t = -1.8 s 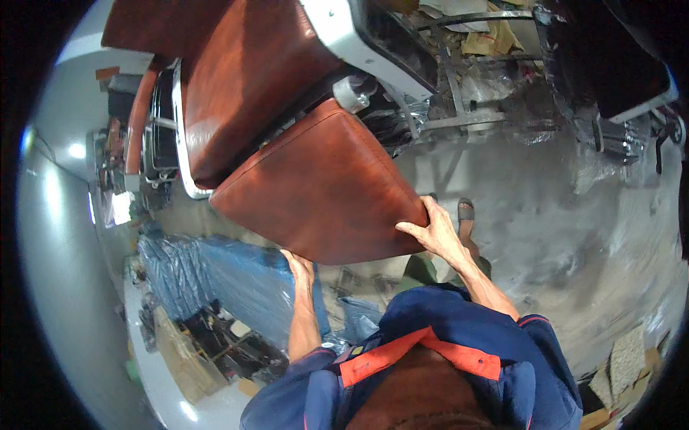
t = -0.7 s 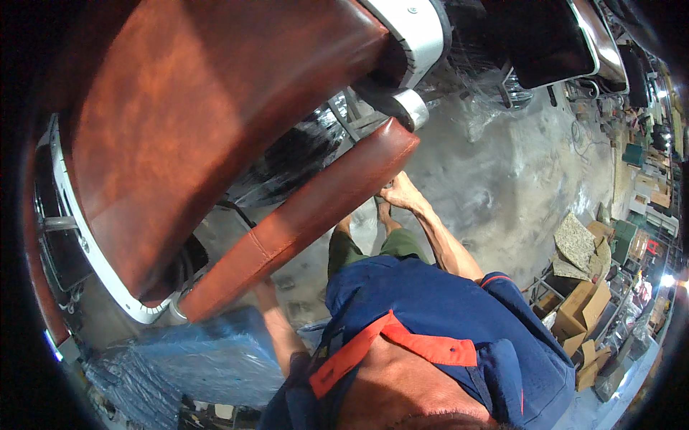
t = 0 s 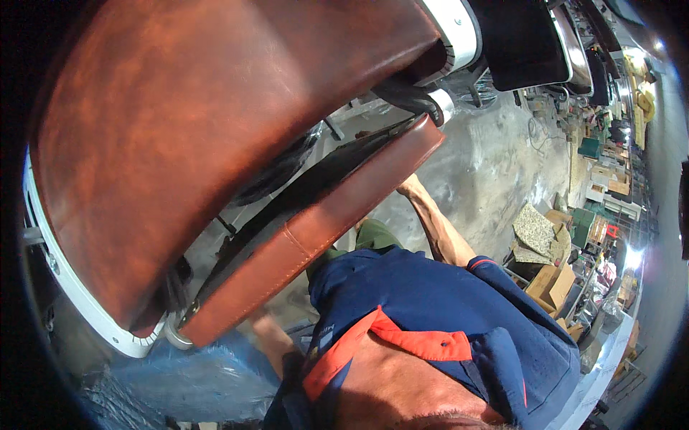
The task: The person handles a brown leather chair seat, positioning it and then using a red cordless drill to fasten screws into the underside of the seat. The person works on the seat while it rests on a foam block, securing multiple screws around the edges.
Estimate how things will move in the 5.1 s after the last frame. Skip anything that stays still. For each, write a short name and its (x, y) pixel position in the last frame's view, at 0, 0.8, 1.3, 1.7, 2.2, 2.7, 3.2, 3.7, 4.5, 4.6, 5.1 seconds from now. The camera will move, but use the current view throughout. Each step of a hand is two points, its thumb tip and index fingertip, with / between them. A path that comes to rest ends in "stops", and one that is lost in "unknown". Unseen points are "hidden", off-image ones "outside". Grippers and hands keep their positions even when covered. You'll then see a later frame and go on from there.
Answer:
brown leather chair cushion: (310, 226) (305, 235) (310, 247) (317, 236) (310, 193) (311, 177) (308, 193) (307, 204) (299, 224) (303, 224) (307, 239)
left hand: (226, 292)/(221, 280) (214, 304)/(208, 291) (210, 318)/(203, 305) (208, 332)/(198, 332) (213, 315)/(196, 287) (211, 290)/(198, 279) (209, 297)/(199, 285) (209, 307)/(205, 288) (243, 305)/(225, 291) (246, 316)/(227, 297) (234, 342)/(215, 314)
right hand: (418, 224)/(415, 205) (399, 177)/(397, 161) (401, 171)/(398, 157) (412, 155)/(409, 141) (401, 136)/(396, 122) (393, 134)/(388, 118) (396, 149)/(388, 132) (406, 163)/(402, 151) (392, 209)/(378, 168) (397, 213)/(382, 170) (394, 222)/(388, 192)

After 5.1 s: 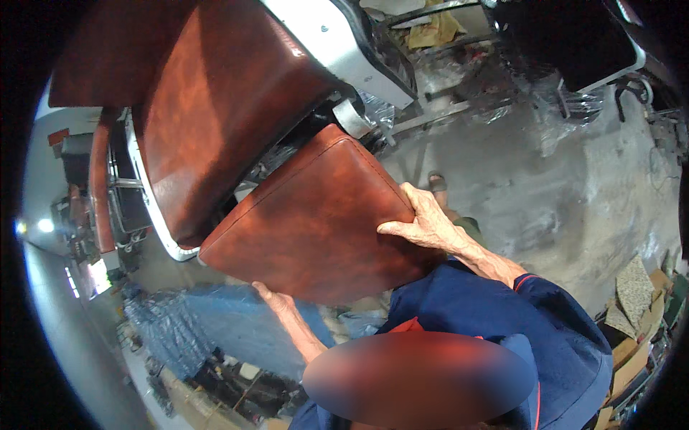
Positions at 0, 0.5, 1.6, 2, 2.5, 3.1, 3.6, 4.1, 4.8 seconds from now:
brown leather chair cushion: (323, 228) (323, 222) (333, 218) (329, 213) (333, 214) (330, 217) (323, 220) (316, 224) (332, 207)
left hand: (251, 284)/(256, 265) (243, 275)/(250, 249) (252, 263)/(265, 247) (256, 264)/(266, 246) (251, 270)/(260, 247) (247, 274)/(254, 250) (254, 275)/(266, 257) (254, 272)/(282, 269) (291, 256)/(294, 242)
right hand: (383, 231)/(398, 202) (379, 229)/(398, 200) (382, 197)/(394, 176) (389, 202)/(399, 178) (386, 216)/(404, 194) (384, 217)/(402, 194) (413, 198)/(414, 185) (423, 184)/(426, 188) (428, 171)/(426, 167)

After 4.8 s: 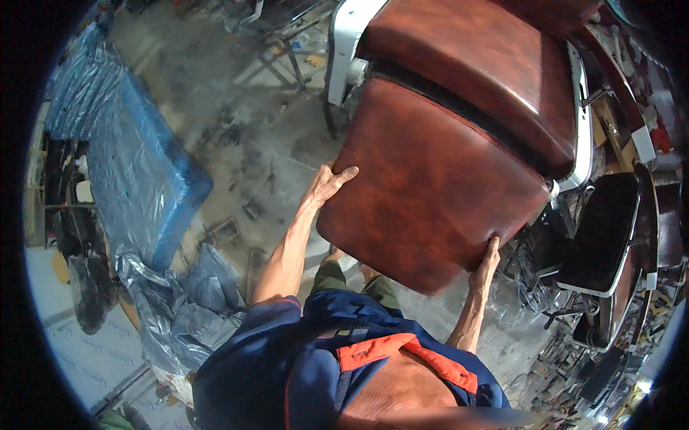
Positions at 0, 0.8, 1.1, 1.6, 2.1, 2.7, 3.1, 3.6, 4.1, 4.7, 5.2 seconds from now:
brown leather chair cushion: (428, 185) (428, 192) (416, 190) (415, 180) (424, 198) (420, 192) (426, 177) (431, 165) (431, 176) (452, 193) (456, 205)
left hand: (359, 169)/(347, 160) (326, 158)/(323, 155) (344, 139)/(324, 140) (355, 137)/(336, 138) (322, 170)/(318, 169) (338, 174)/(322, 167) (350, 169)/(335, 154) (361, 162)/(345, 149) (364, 177)/(346, 165) (371, 183)/(354, 165) (376, 184)/(361, 166)
right hand: (497, 237)/(484, 234) (494, 232)/(480, 241) (485, 216)/(479, 220) (478, 211)/(470, 222) (481, 255)/(474, 255) (477, 248)/(467, 248) (476, 234)/(467, 231) (488, 229)/(479, 221) (499, 244)/(481, 239) (489, 250)/(489, 243) (483, 255)/(490, 243)

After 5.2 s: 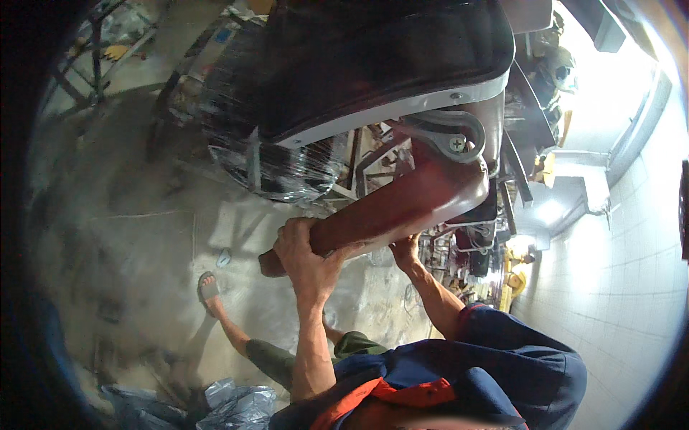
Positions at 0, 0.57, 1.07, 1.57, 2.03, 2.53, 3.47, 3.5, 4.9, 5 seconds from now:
brown leather chair cushion: (388, 213) (384, 220) (376, 203) (355, 198) (351, 206) (372, 211) (374, 210) (375, 210) (389, 219) (394, 229)
left hand: (352, 243)/(317, 226) (345, 248)/(312, 224) (329, 243)/(299, 220) (305, 235)/(280, 209) (298, 249)/(275, 224) (319, 249)/(290, 238) (319, 207)/(271, 211) (321, 201)/(273, 207) (306, 155)/(255, 171) (312, 167)/(262, 185)
right hand: (397, 236)/(393, 222) (410, 230)/(399, 222) (407, 229)/(386, 222) (393, 223)/(375, 216) (381, 238)/(377, 229) (403, 247)/(396, 238) (419, 213)/(400, 213) (421, 211)/(402, 210) (444, 247)/(419, 252) (448, 246)/(425, 250)

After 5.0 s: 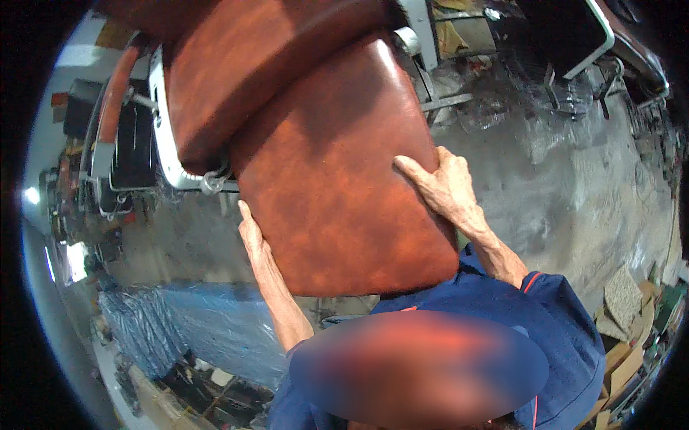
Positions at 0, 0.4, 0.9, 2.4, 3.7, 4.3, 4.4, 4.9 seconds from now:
brown leather chair cushion: (340, 174) (340, 185) (342, 179) (351, 193) (357, 231) (423, 243) (445, 236) (570, 230)
left hand: (241, 201)/(261, 201) (251, 187)/(267, 195) (249, 183)/(270, 196) (275, 237)/(289, 245) (261, 260)/(272, 242) (310, 251)/(308, 222) (314, 243)/(322, 211) (461, 177)/(467, 155)
right hand: (400, 164)/(431, 163) (404, 152)/(425, 149) (414, 142)/(427, 140) (453, 106)/(458, 119) (439, 225)/(440, 196) (535, 300)/(539, 252) (533, 313)/(545, 262) (603, 300)/(630, 283)

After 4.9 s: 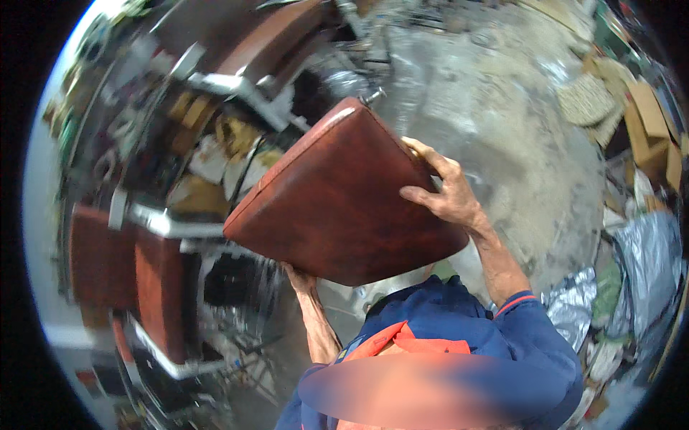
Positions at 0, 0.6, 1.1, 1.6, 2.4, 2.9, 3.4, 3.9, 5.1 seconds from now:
brown leather chair cushion: (347, 202) (467, 106) (482, 55) (523, 39) (545, 18) (579, 26) (596, 27) (602, 31) (624, 75)
left hand: (279, 264)/(287, 244) (387, 117)/(390, 115) (428, 54)/(425, 56) (476, 35)/(472, 36) (511, 12)/(510, 9) (551, 10)/(552, 14) (577, 11)/(577, 16) (590, 11)/(591, 17) (611, 55)/(612, 60)
right hand: (404, 193)/(406, 141) (506, 93)/(523, 64) (522, 57)/(536, 49) (557, 39)/(565, 34) (577, 23)/(582, 29) (607, 43)/(608, 46) (614, 45)/(617, 49) (609, 49)/(608, 51) (628, 104)/(632, 110)

